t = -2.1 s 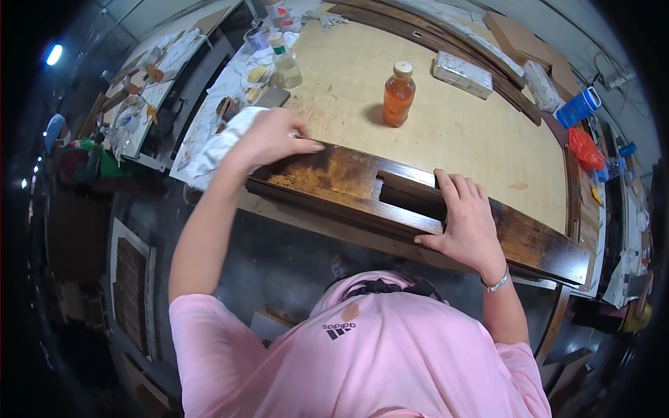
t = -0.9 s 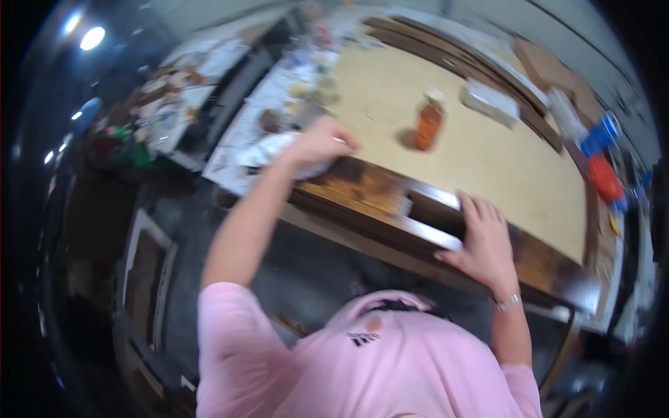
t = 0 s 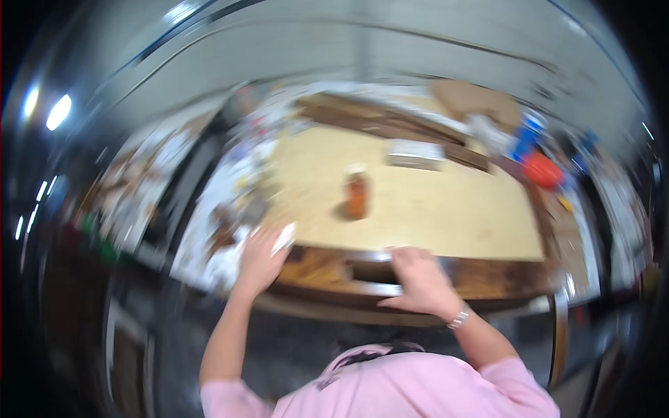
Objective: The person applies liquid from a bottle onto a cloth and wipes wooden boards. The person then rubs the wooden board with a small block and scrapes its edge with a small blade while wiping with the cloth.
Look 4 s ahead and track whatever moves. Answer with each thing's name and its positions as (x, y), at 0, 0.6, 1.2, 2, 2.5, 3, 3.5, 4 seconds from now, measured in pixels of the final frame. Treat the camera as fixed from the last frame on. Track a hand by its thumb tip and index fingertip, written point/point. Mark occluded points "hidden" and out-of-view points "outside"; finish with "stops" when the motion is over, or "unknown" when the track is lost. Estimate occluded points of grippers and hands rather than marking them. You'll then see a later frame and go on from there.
white cloth: (232, 263) hidden hidden (397, 311) (427, 312) (494, 342) (501, 387) (469, 394)
left hand: (287, 248)/(282, 231) (402, 249)/(404, 239) (417, 250)/(419, 247) (368, 253)/(374, 249) (399, 248)/(409, 239) (489, 322)/(496, 318) (507, 372)/(510, 369) (505, 367)/(512, 362)
right hand: (385, 300)/(391, 252) (382, 253)/(389, 240) (414, 260)/(422, 249) (408, 295)/(404, 309) (412, 327)/(427, 317) (480, 347)/(483, 340) (486, 391)/(494, 385) (482, 387)/(480, 386)

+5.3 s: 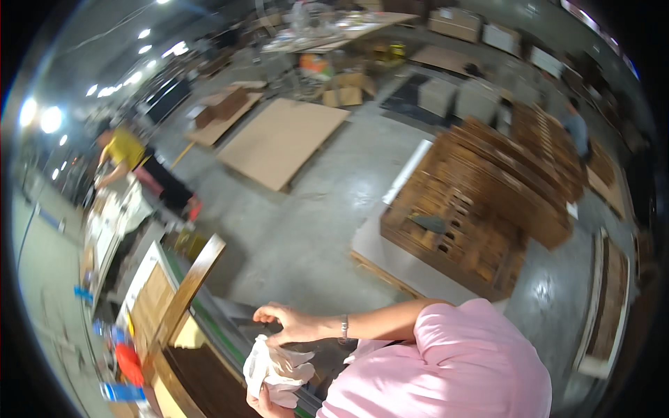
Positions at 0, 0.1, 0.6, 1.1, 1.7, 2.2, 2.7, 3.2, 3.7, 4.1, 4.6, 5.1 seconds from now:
white cloth: (276, 372) (281, 384) outside outside outside (195, 416) outside outside outside outside outside outside
left hand: (261, 387)/(256, 370) (264, 398)/(260, 379) outside outside outside outside outside outside outside outside outside outside
right hand: (269, 344)/(256, 324) (270, 375)/(243, 347) (256, 415)/(249, 417) outside outside outside outside outside outside outside outside (174, 415)/(166, 416)

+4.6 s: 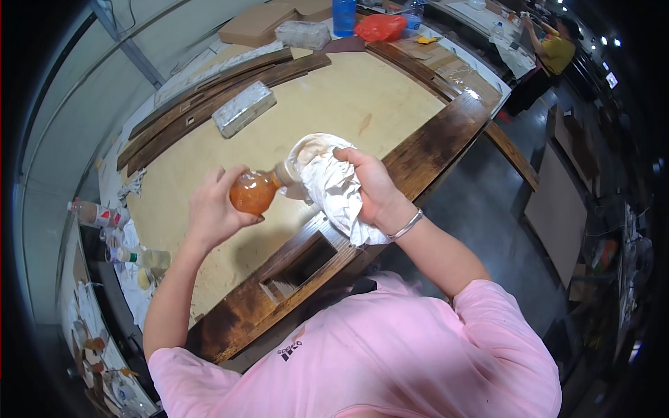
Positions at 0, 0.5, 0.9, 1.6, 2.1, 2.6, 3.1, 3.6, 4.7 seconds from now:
white cloth: (331, 185) (448, 130) (415, 148) (457, 119) (437, 125) (446, 129) (360, 205) (488, 119) (220, 248)
bottle of orange liquid: (257, 189) (201, 209) (199, 220) stops
left hand: (252, 218)/(241, 172) (207, 211)/(189, 194) (200, 254)/(196, 247) (248, 299)/(237, 281) (249, 297)/(238, 279) (247, 295)/(238, 278) (248, 296)/(238, 278) (247, 295)/(238, 279) (229, 236)/(213, 205)
right hand: (337, 152)/(312, 154) (469, 125)/(450, 101) (400, 180)/(395, 151) (436, 155)/(427, 127) (440, 154)/(421, 131) (420, 156)/(417, 130) (336, 264)/(314, 234) (484, 90)/(480, 88) (263, 255)/(236, 191)

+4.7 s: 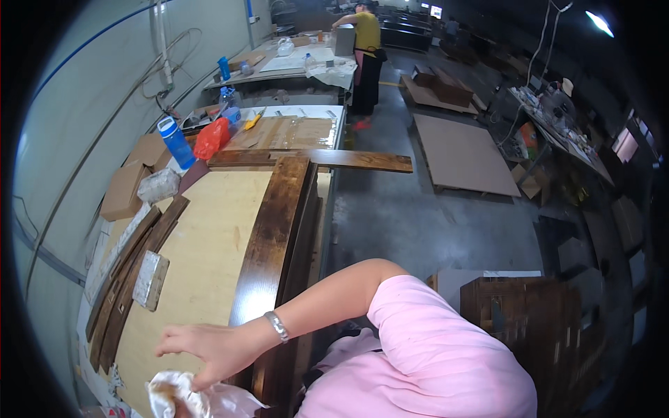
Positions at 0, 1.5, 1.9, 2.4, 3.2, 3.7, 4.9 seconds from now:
white cloth: (193, 397) outside outside outside outside outside outside
dark stained wooden board with rectangular slot: (249, 324) (249, 324) (249, 324) (249, 324) (249, 324) (249, 324) (264, 361)
left hand: (193, 386)/(167, 370) outside outside outside outside outside outside
right hand: (208, 388)/(165, 356) (277, 350)/(227, 343) (277, 347)/(229, 342) (277, 347)/(227, 342) (276, 347)/(228, 342) (278, 347)/(230, 341) (279, 365)/(227, 354)

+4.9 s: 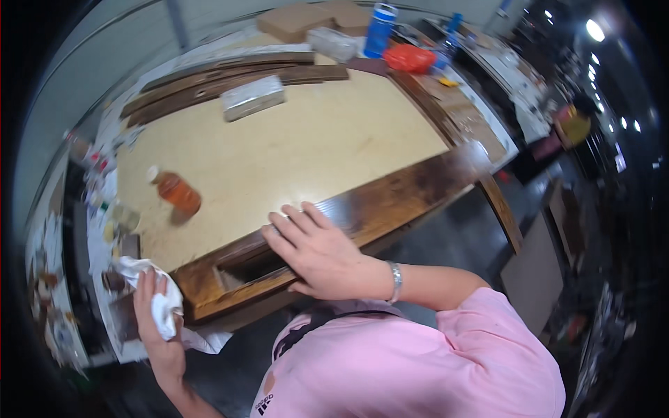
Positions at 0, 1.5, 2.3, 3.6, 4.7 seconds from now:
white cloth: (162, 303) (179, 313) (208, 276) (203, 293) (156, 332)
dark stained wooden board with rectangular slot: (277, 256) (273, 254) (260, 258) stops
small brown block: hidden hidden hidden (114, 306) (160, 219)
left hand: (173, 310)/(157, 283) (185, 315)/(163, 297) (235, 316)/(169, 260) (121, 313)/(113, 302) (169, 357)/(159, 348)
right hand: (295, 280)/(268, 226) (311, 271)/(274, 217) (233, 302)/(202, 229) (203, 313)/(187, 269) (156, 222)/(152, 218)

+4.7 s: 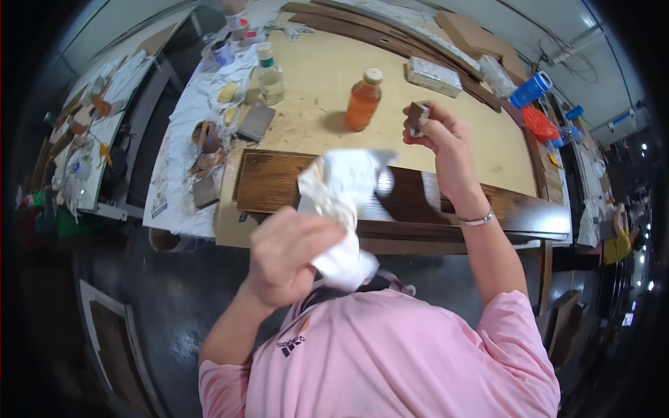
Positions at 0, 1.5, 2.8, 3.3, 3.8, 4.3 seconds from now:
white cloth: (340, 209) (321, 280) (335, 208) (351, 205) (348, 206) (326, 200)
small brown block: (417, 118) (286, 143) (446, 173) (476, 173) (480, 176) (515, 193)
left hand: (321, 245)/(341, 228) (319, 240)/(323, 190) (320, 185)/(343, 146) (349, 192)/(369, 158) (346, 186)/(367, 156) (324, 179)/(340, 150)
right hand: (416, 118)/(401, 110) (284, 142)/(300, 138) (450, 176)/(458, 179) (485, 176)/(488, 177) (480, 181)/(486, 181) (522, 195)/(523, 197)

